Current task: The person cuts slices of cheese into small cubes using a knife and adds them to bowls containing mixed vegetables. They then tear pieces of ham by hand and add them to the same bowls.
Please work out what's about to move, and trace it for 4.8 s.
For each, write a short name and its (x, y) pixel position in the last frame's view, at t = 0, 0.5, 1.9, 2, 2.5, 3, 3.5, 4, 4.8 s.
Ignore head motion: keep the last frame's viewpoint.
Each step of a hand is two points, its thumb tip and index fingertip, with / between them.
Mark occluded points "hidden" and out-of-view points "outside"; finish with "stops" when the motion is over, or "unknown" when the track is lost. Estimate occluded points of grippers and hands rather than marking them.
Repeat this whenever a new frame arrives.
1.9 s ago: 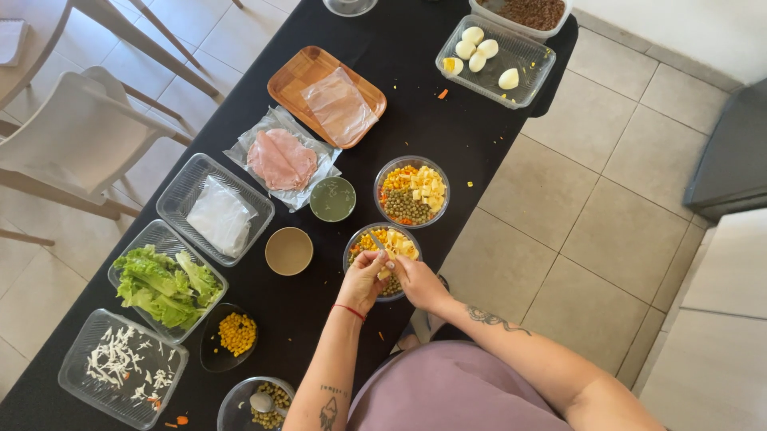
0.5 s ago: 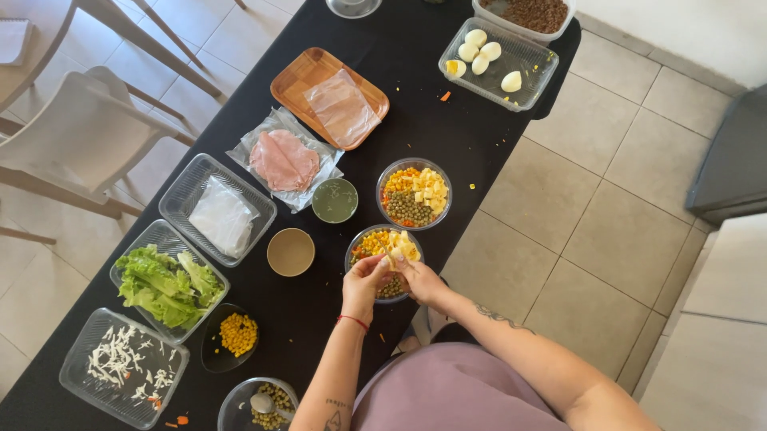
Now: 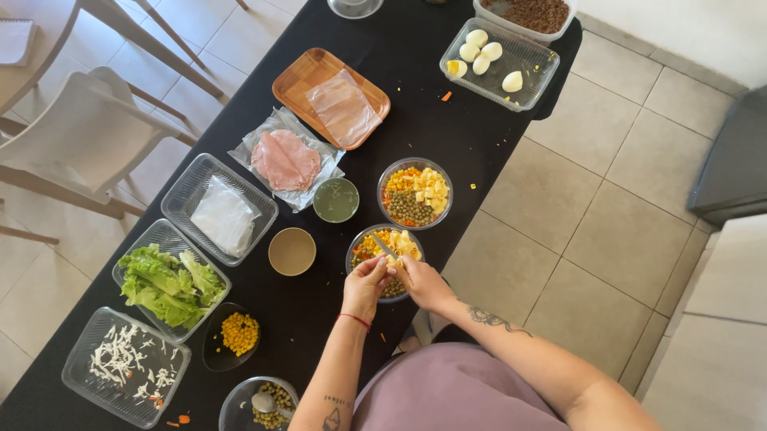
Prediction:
small knife with cream handle: (392, 255) (401, 264) (402, 233) (402, 236) (404, 240) (410, 222) (398, 227) (446, 135) (417, 174)
yellow cheese slices: (391, 263) (392, 257) (408, 261) stops
left hand: (386, 258)/(385, 255) (382, 256)/(379, 251) (418, 279)/(416, 269) (410, 277)/(398, 263) (414, 262)/(400, 253) (408, 263)/(397, 255) (390, 316)/(371, 318) (423, 221)/(418, 217) (421, 200)/(416, 182)
right hand: (390, 268)/(402, 274) (405, 247)/(402, 280) (414, 241)/(410, 232) (413, 243)/(408, 233) (414, 247)/(411, 237) (421, 231)/(403, 227) (418, 245)/(422, 232) (459, 157)/(454, 150) (435, 171)/(425, 172)

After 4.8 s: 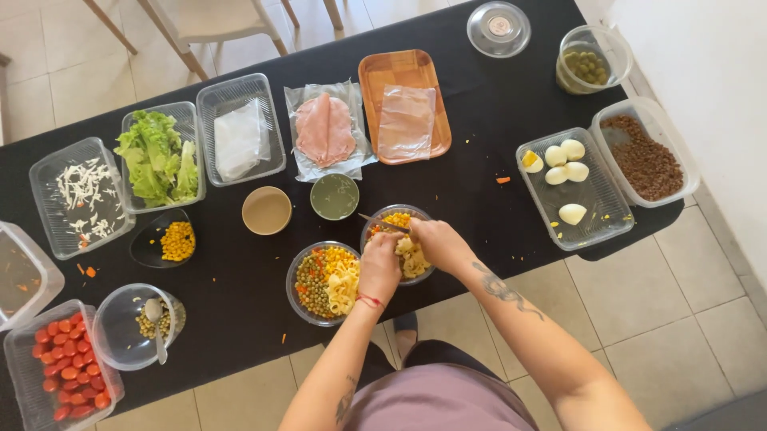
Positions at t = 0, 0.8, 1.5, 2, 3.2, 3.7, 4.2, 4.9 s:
small knife with cream handle: (407, 231) (422, 249) (448, 243) (393, 249) (467, 215) (472, 197) stops
pink ham slice: (325, 129) (325, 129) (325, 129) (325, 129) (325, 129) (333, 131) (315, 106) (308, 81)
left hand: (394, 255)/(402, 237) (303, 323)/(301, 327) (294, 305)/(290, 295) (288, 315)/(278, 315) (289, 193)/(291, 184) (330, 88)/(325, 84) (294, 86)/(289, 79) (281, 64)/(281, 59)
right hand: (426, 241)/(415, 235) (448, 264)/(420, 244) (452, 260)/(453, 251) (388, 286)/(396, 275) (471, 229)/(473, 219) (474, 170)/(476, 157) (351, 108)/(342, 95) (314, 57)/(312, 51)

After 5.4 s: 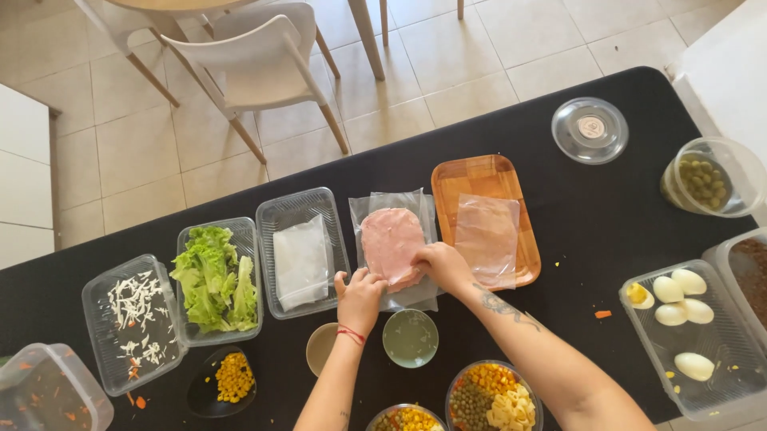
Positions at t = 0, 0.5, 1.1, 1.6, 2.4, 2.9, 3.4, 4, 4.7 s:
pink ham slice: (393, 248) (394, 244) (398, 237) (395, 229) (384, 210) (446, 238) (471, 247) stops
pink ham slice: (402, 261) (402, 261) (402, 261) (402, 261) (402, 261) (395, 244) (396, 241) (391, 241) (383, 218)
left hand: (379, 289)/(386, 289) (398, 274)/(397, 261) (393, 254)/(396, 251) (385, 236)/(391, 227) (375, 215)/(376, 205) (392, 280)/(390, 279) (385, 272)/(381, 270) (384, 253)/(384, 248) (377, 231)/(380, 230)
right hand: (416, 266)/(417, 265) (412, 254)/(408, 249) (414, 249)/(412, 246) (405, 232)/(407, 229) (393, 211)/(396, 208) (440, 240)/(438, 237) (427, 267)/(423, 258) (401, 251)/(395, 239) (387, 232)/(383, 220)

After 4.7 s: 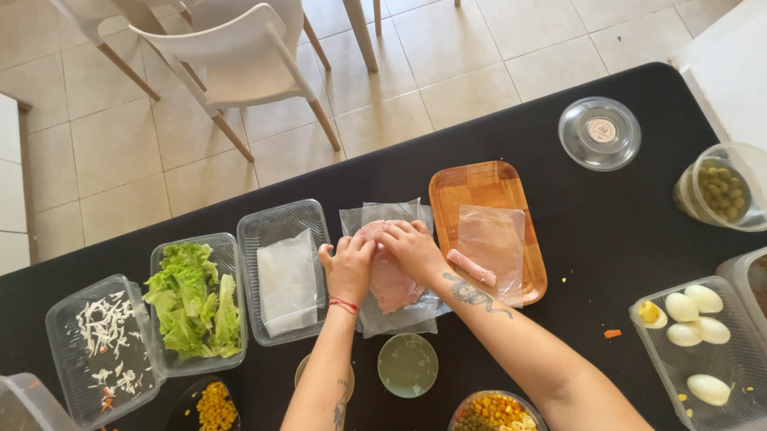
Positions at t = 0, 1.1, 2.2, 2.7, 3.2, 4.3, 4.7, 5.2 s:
small knife with cream handle: (577, 370) (577, 370) (577, 370) (573, 380) (583, 372) outside outside outside
pink ham slice: (471, 267) (471, 267) outside outside outside outside outside outside
pink ham slice: (376, 237) (397, 294) outside outside outside outside outside outside
left hand: (370, 251)/(372, 249) (393, 289)/(388, 277) outside outside outside outside outside outside
right hand: (381, 252)/(376, 239) (429, 288)/(429, 285) outside outside outside/(603, 415) outside outside outside

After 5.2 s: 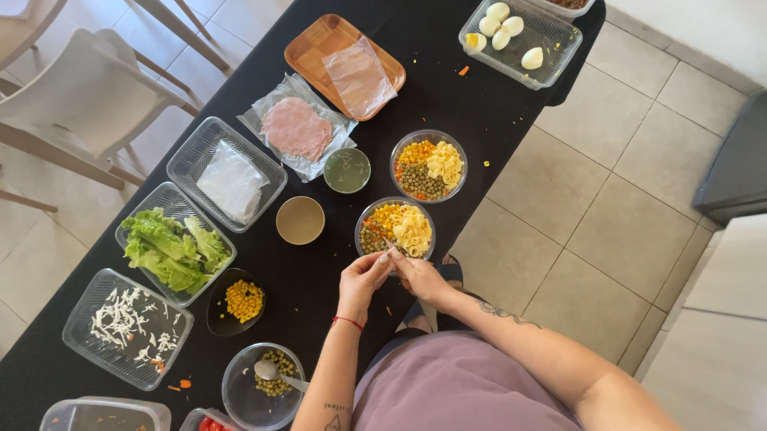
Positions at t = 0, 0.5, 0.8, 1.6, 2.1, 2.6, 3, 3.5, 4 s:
left hand: (390, 254)/(388, 252) (386, 254)/(381, 253) (383, 253)/(376, 252) (383, 248)/(375, 253) (379, 253)/(379, 256) (382, 254)/(380, 255) (379, 255)/(376, 252) (378, 255)/(375, 254) (375, 257)/(371, 257)
right hand: (394, 249)/(397, 277) (389, 257)/(395, 284) (381, 265)/(400, 279) (383, 262)/(389, 282) (386, 238)/(399, 276) (380, 250)/(396, 280) (378, 268)/(398, 278) (385, 259)/(396, 282) (389, 252)/(402, 282)

